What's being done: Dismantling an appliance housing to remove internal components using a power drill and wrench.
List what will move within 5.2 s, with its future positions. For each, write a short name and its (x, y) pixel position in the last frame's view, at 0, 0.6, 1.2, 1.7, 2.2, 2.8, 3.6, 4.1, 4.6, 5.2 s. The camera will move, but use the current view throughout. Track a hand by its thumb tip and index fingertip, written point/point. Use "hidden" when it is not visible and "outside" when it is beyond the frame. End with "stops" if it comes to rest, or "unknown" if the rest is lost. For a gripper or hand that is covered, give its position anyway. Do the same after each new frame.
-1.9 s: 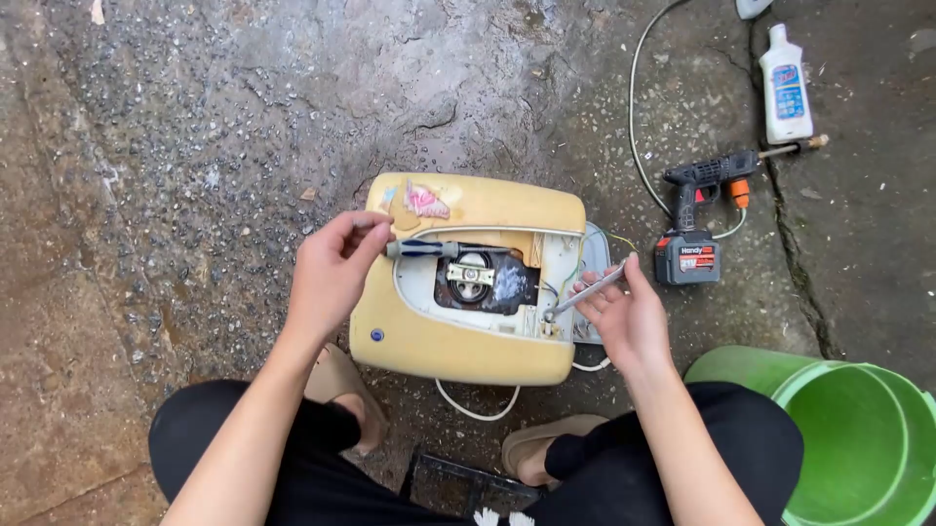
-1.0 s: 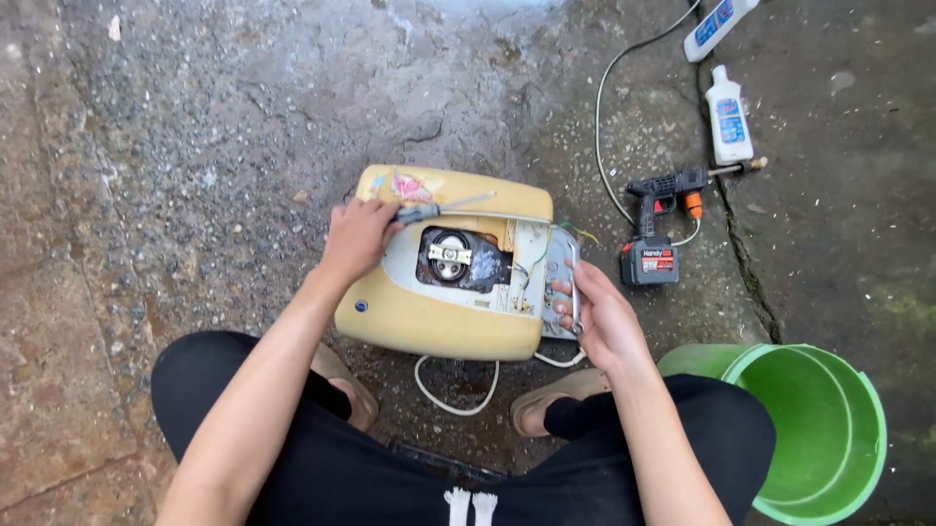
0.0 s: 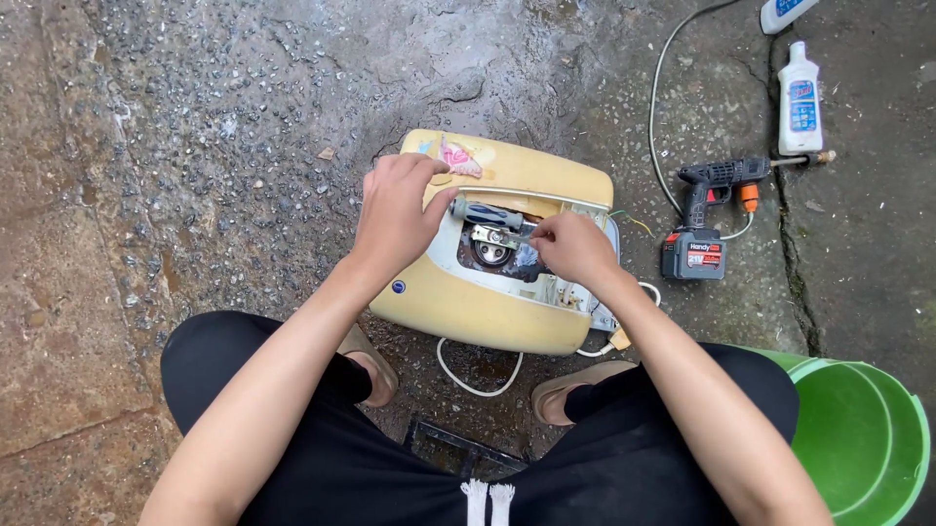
right hand: (540, 244)/(534, 248) (533, 225)/(535, 229) (526, 226)/(530, 229) (536, 230)/(545, 235) (528, 229)/(540, 238) (532, 223)/(540, 232) (523, 224)/(538, 228) (542, 232)/(548, 234) (528, 228)/(543, 233) (534, 231)/(548, 231)

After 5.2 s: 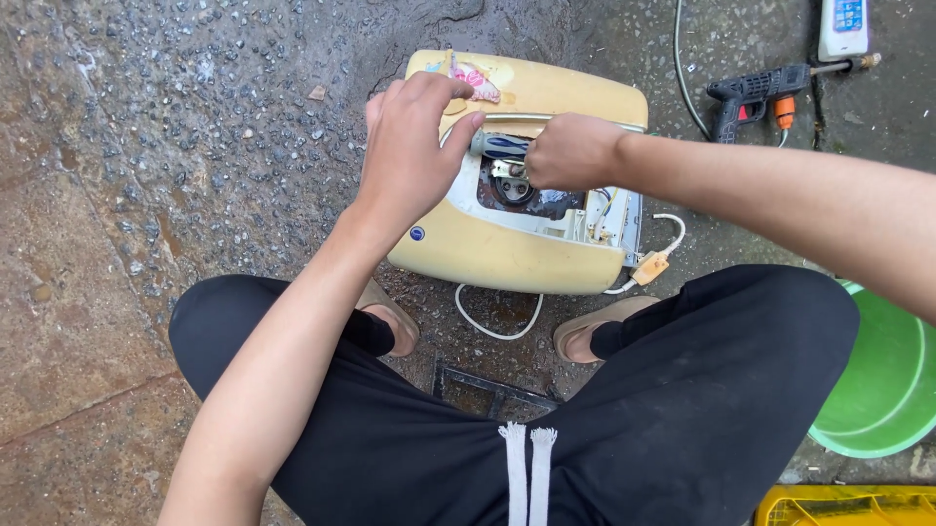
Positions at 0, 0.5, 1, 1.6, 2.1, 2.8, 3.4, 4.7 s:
silver wrench: (521, 168) (537, 173) (527, 173) (599, 186) (547, 208) (533, 173) (539, 158) (522, 135)
left hand: (475, 118)/(467, 93) (481, 118)/(474, 96) (490, 130)/(485, 107) (502, 187)/(511, 167) (495, 173)/(505, 156) (544, 167)/(584, 146) (544, 131)/(546, 127) (535, 123)/(523, 116)
right hand: (551, 172)/(566, 171) (548, 173)/(559, 187) (549, 162)/(551, 173) (586, 179)/(589, 198) (541, 193)/(534, 203) (537, 160)/(525, 160) (541, 169)/(532, 168) (548, 173)/(534, 159)

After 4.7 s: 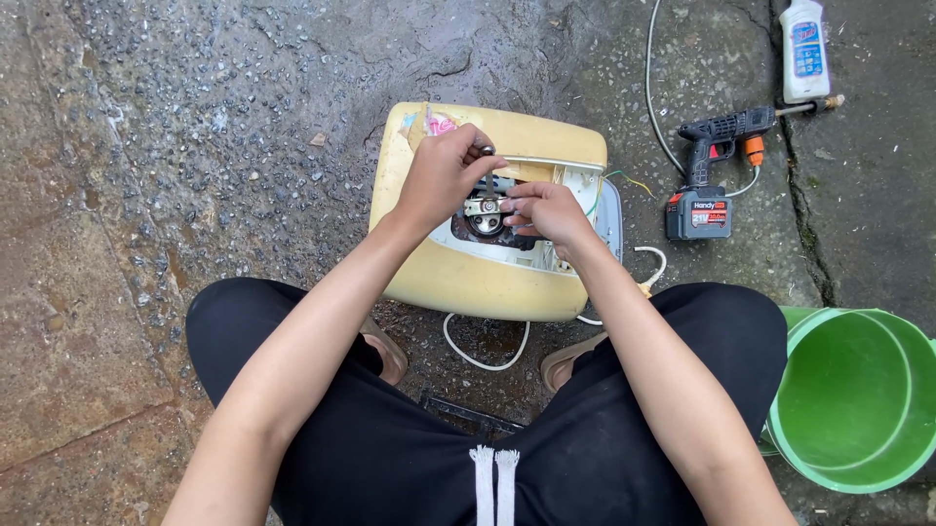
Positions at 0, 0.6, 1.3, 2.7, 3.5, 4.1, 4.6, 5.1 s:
silver wrench: (488, 172) (485, 191) (477, 200) (483, 195) (481, 188) (479, 183) (480, 185) hidden
left hand: (499, 162)/(489, 156) (489, 182)/(487, 176) (483, 187)/(477, 190) (477, 180)/(476, 183) (481, 187)/(484, 179) (482, 169)/(484, 173) (478, 168)/(487, 177) (480, 171)/(497, 180)

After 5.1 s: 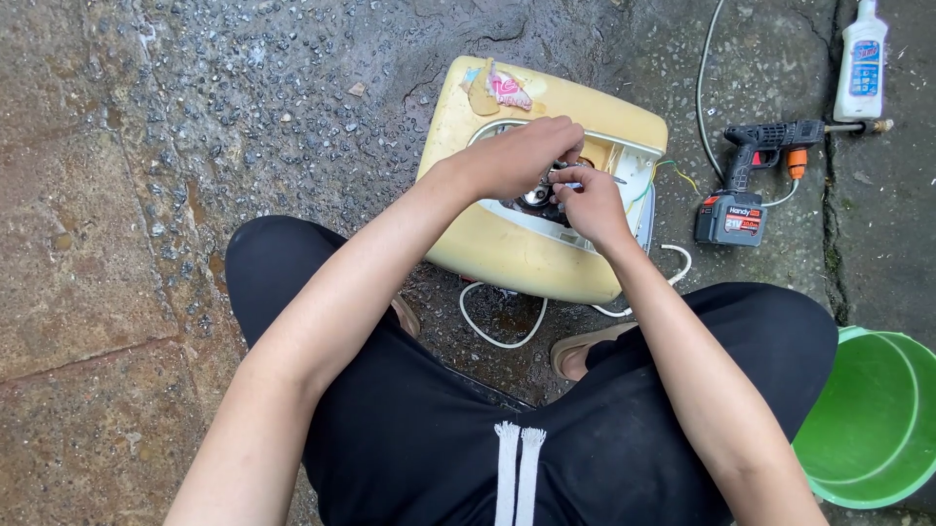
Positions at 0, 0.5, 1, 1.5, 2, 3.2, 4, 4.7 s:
left hand: (550, 147)/(567, 159) (552, 147)/(566, 155) (556, 149)/(547, 154) (558, 162)/(563, 157) (556, 157)/(558, 161) (539, 155)/(542, 157) (547, 152)/(540, 158) (540, 164)/(540, 163)

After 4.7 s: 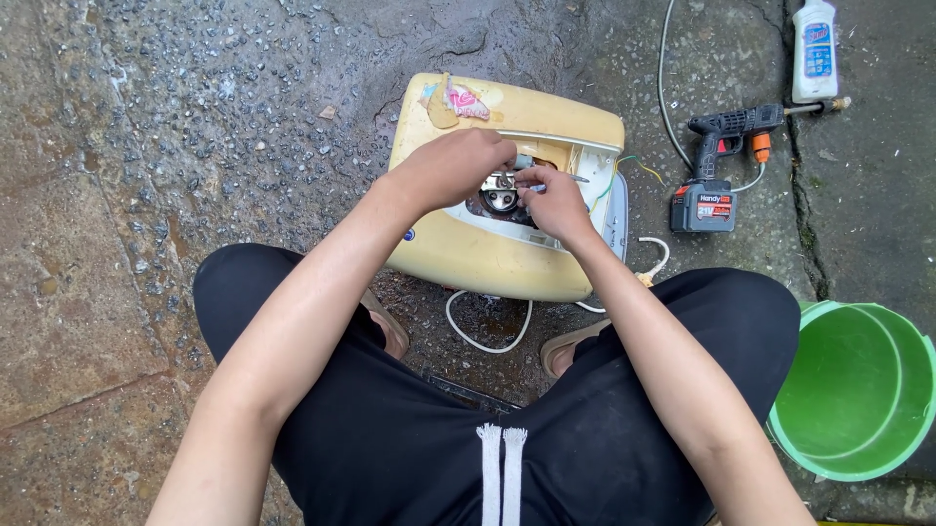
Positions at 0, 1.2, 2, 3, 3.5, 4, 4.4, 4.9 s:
silver wrench: (500, 174) (504, 176) (496, 174) (504, 181) (501, 178) (498, 176) (493, 160) (485, 137)
left hand: (497, 167)/(498, 166) (506, 162)/(501, 163) (498, 159)/(499, 164) (508, 166)/(502, 165) (507, 152)/(503, 160) (484, 160)/(498, 164) (499, 167)/(495, 170) (519, 160)/(506, 170)

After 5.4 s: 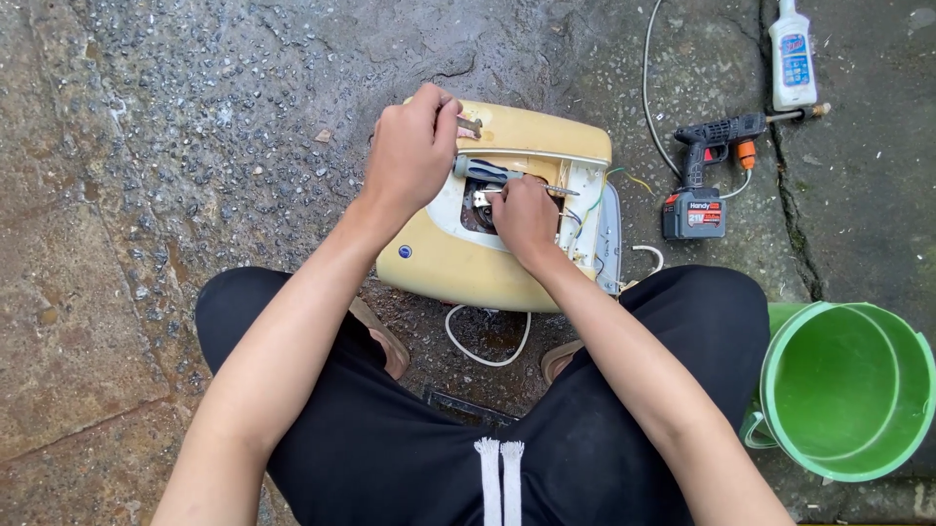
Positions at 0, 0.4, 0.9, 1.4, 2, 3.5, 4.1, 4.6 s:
silver wrench: (462, 123) (456, 126) (454, 124) (454, 129) (458, 145) (472, 175) (488, 182) (490, 176)
left hand: (448, 108)/(449, 115) (443, 111)/(447, 118) (442, 115)/(443, 123) (444, 115)/(443, 125) (451, 130)/(448, 146) (441, 150)/(447, 160) (476, 177)/(470, 190) (489, 179)/(477, 189)
right hand: (492, 197)/(506, 205) (503, 197)/(508, 203) (505, 197)/(505, 189) (501, 198)/(508, 186) (495, 196)/(503, 183) (518, 207)/(506, 189) stops

